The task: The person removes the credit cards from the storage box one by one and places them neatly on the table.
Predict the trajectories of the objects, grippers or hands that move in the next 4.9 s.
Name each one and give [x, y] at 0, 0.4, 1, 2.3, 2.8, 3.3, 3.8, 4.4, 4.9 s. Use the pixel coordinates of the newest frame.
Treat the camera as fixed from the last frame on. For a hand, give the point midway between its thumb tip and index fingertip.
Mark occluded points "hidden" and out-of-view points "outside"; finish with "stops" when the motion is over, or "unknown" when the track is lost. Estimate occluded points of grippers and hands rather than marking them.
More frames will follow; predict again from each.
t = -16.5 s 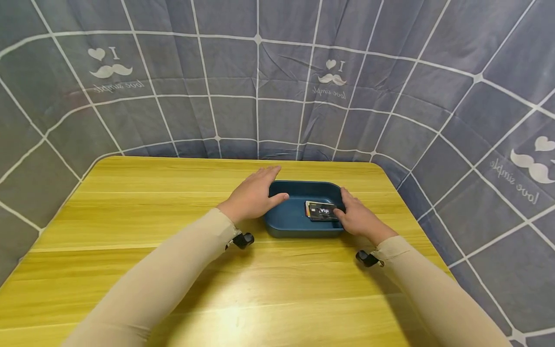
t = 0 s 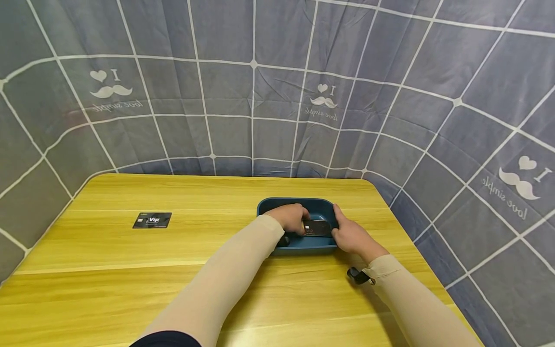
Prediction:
plain black chip card: [317, 228] [318, 228] [318, 226] [320, 226] [320, 223] [321, 221] [321, 221] [320, 221] [317, 215]
left hand: [305, 228] [306, 227] [307, 226] [312, 225] [311, 222] [313, 219] [313, 219] [312, 220] [309, 214]

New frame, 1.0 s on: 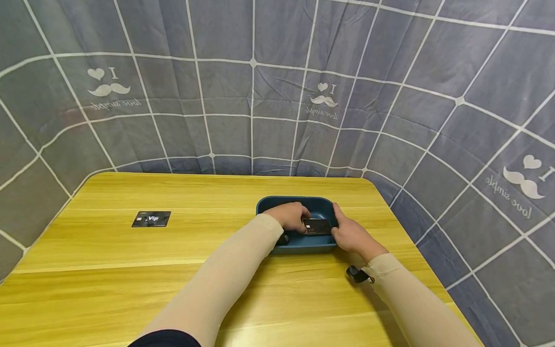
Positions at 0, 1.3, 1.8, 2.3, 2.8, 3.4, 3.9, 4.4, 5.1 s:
plain black chip card: [317, 227] [320, 226] [319, 223] [321, 221] [321, 221] [319, 221] [316, 215] [312, 206] [281, 197]
left hand: [307, 226] [311, 225] [310, 222] [312, 219] [313, 220] [311, 220] [309, 214] [303, 206] [271, 196]

